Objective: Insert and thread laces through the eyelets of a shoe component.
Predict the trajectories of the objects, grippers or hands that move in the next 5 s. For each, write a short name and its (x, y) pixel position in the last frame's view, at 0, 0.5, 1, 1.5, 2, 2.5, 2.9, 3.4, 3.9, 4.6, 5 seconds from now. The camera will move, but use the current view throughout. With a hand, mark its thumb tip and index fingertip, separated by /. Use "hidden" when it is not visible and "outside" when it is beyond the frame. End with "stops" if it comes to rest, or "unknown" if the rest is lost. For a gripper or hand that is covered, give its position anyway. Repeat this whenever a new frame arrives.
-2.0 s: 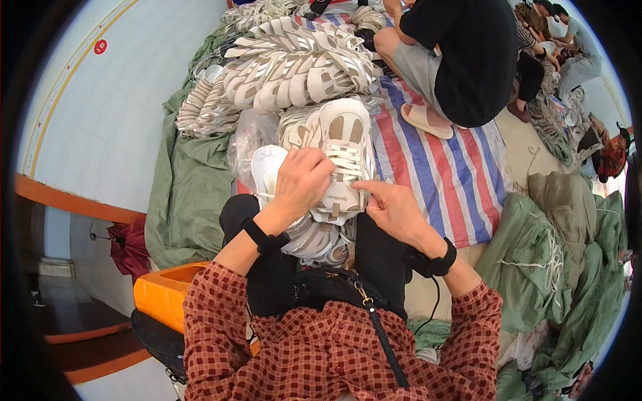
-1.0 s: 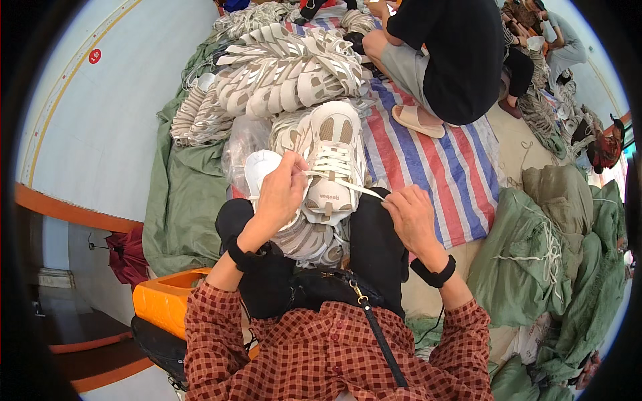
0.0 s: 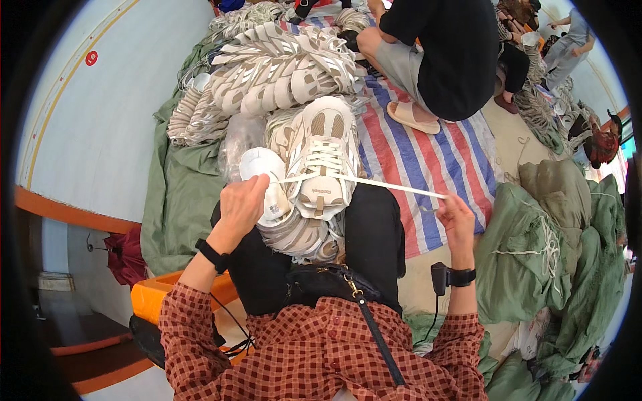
white and beige shoe upper: (325, 156) (325, 156) (325, 156) (325, 155) (324, 156) (330, 156) (332, 154) (325, 158) (332, 152) (331, 145) (321, 156)
flat white shoelace: (323, 168) (325, 168) (327, 167) (327, 165) (323, 164) (328, 163) (333, 160) (328, 164) (331, 159) (324, 150) (324, 160)
left hand: (262, 186)/(263, 186) (126, 146)/(131, 138) (175, 161)/(182, 156) (292, 173)/(291, 169) (293, 180)/(298, 170) (303, 176)/(304, 172) (303, 164)/(301, 163) (308, 184)/(304, 173) (311, 188)/(307, 165) (300, 186)/(305, 178) (289, 160)/(280, 151)
right hand: (449, 199)/(445, 192) (488, 197)/(487, 191) (356, 175)/(358, 177) (357, 177)/(361, 177) (346, 179)/(351, 178) (346, 176)/(352, 179) (360, 174)/(362, 178) (346, 186)/(358, 179) (358, 194)/(354, 180) (337, 183)/(337, 165) (328, 205)/(325, 200)

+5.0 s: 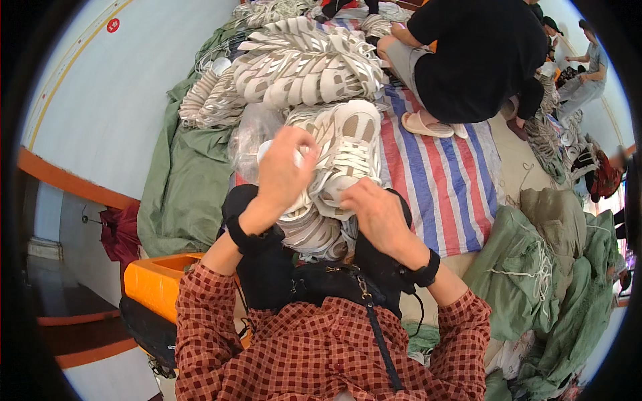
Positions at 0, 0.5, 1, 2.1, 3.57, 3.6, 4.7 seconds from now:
left hand: (316, 156)/(308, 145) (335, 178)/(336, 170) (324, 196)/(316, 172) (332, 166)/(335, 157) (361, 206)/(366, 202) (362, 206)/(366, 203) (227, 192)/(228, 176)
right hand: (349, 205)/(347, 199) (350, 193)/(346, 176) (339, 183)/(338, 171) (370, 226)/(367, 233) (385, 185)/(388, 181) (385, 185)/(389, 181) (354, 234)/(369, 209)

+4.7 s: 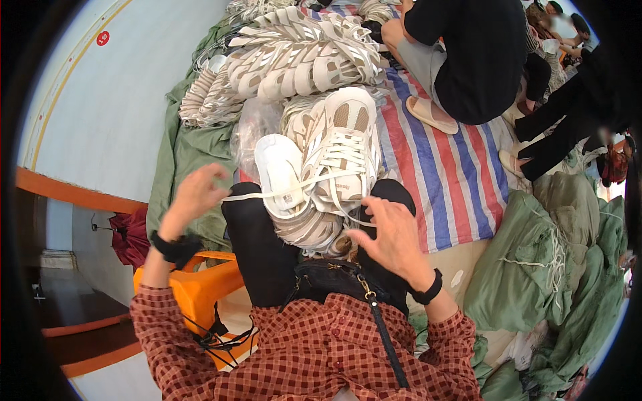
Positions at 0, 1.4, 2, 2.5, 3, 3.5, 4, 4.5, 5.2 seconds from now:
left hand: (224, 194)/(223, 178) (165, 138)/(170, 129) (263, 163)/(271, 160) (293, 181)/(299, 187) (304, 182)/(301, 181) (307, 174)/(302, 174) (322, 182)/(313, 162) (318, 175)/(320, 167) (339, 292)/(339, 290)
right hand: (353, 231)/(367, 205) (505, 218)/(503, 207) (386, 184)/(384, 181) (377, 183)/(376, 180) (371, 179)/(374, 167) (350, 160)/(354, 159) (367, 184)/(378, 170) (378, 181)/(377, 168) (369, 182)/(364, 176)

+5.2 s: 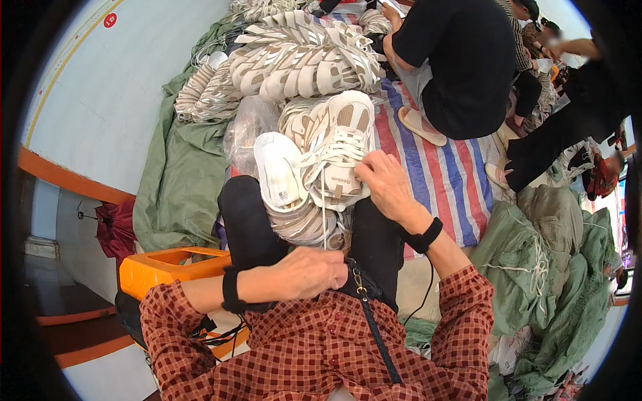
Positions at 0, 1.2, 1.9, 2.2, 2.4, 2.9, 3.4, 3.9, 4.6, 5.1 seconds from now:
left hand: (334, 286)/(334, 284) (318, 152)/(322, 144) (348, 209)/(339, 197) (354, 194)/(350, 186) (337, 215)/(328, 204) (250, 133)/(259, 131) (216, 105)/(234, 90) (199, 109)/(204, 103) (297, 174)/(297, 174) (307, 169)/(304, 166)
right hand: (366, 181)/(362, 175) (318, 226)/(321, 228) (373, 177)/(370, 170) (394, 177)/(394, 174) (390, 169)/(392, 165) (341, 208)/(332, 194) (334, 202)/(326, 195) (455, 184)/(451, 177) (373, 188)/(373, 186) (366, 184)/(370, 183)

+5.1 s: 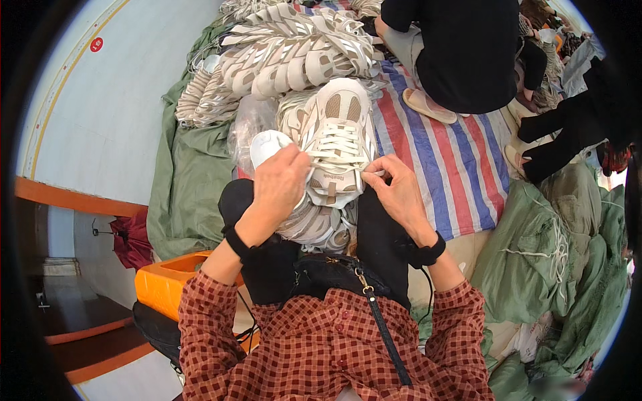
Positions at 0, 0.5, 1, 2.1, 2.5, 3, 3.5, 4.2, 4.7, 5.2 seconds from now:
white and beige shoe upper: (339, 140) (339, 140) (340, 139) (342, 139) (341, 140) (342, 141) (351, 142) (345, 128) (302, 142) (278, 144)
flat white shoelace: (338, 148) (333, 149) (330, 151) (321, 152) (316, 156) (320, 156) (333, 153) (305, 143) (242, 179) (242, 179)
white and beige shoe upper: hidden hidden hidden hidden hidden hidden hidden hidden (328, 100) (328, 123)
left hand: (303, 165)/(299, 163) (309, 170)/(305, 157) (311, 171)/(316, 163) (284, 166)/(286, 160) (289, 165)/(286, 156) (358, 239)/(356, 248) (294, 224)/(289, 214) (323, 227)/(322, 221) (358, 205)/(361, 177) (312, 210)/(326, 187)
right hand: (367, 176)/(371, 174) (371, 174)/(375, 165) (369, 175)/(363, 170) (326, 190)/(334, 190) (355, 183)/(358, 174) (367, 184)/(369, 171) (378, 147)/(378, 140) (351, 97)/(352, 106) (314, 138)/(313, 144) (337, 150)/(338, 129)

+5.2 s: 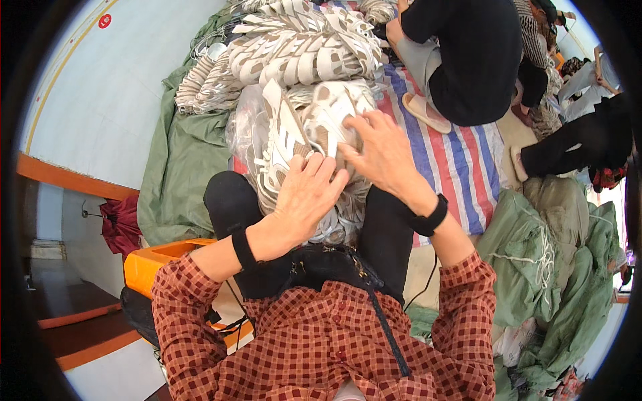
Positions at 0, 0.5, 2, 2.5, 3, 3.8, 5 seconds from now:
white and beige shoe upper: (284, 135) (273, 135) (267, 145) stops
white and beige shoe upper: (339, 118) (341, 121) (344, 146) (343, 147) (355, 152) (346, 156) (349, 154)
left hand: (315, 201)/(332, 180) (311, 193)/(324, 180) (320, 154)/(322, 137) (337, 126)/(335, 121) (380, 113)/(384, 111) (327, 127)/(329, 129) (331, 190)/(319, 163)
right hand: (345, 145)/(348, 125) (346, 162)/(329, 156) (369, 193)/(380, 157) (366, 193)/(378, 157) (370, 204)/(370, 169) (365, 185)/(366, 154) (373, 180)/(376, 153)

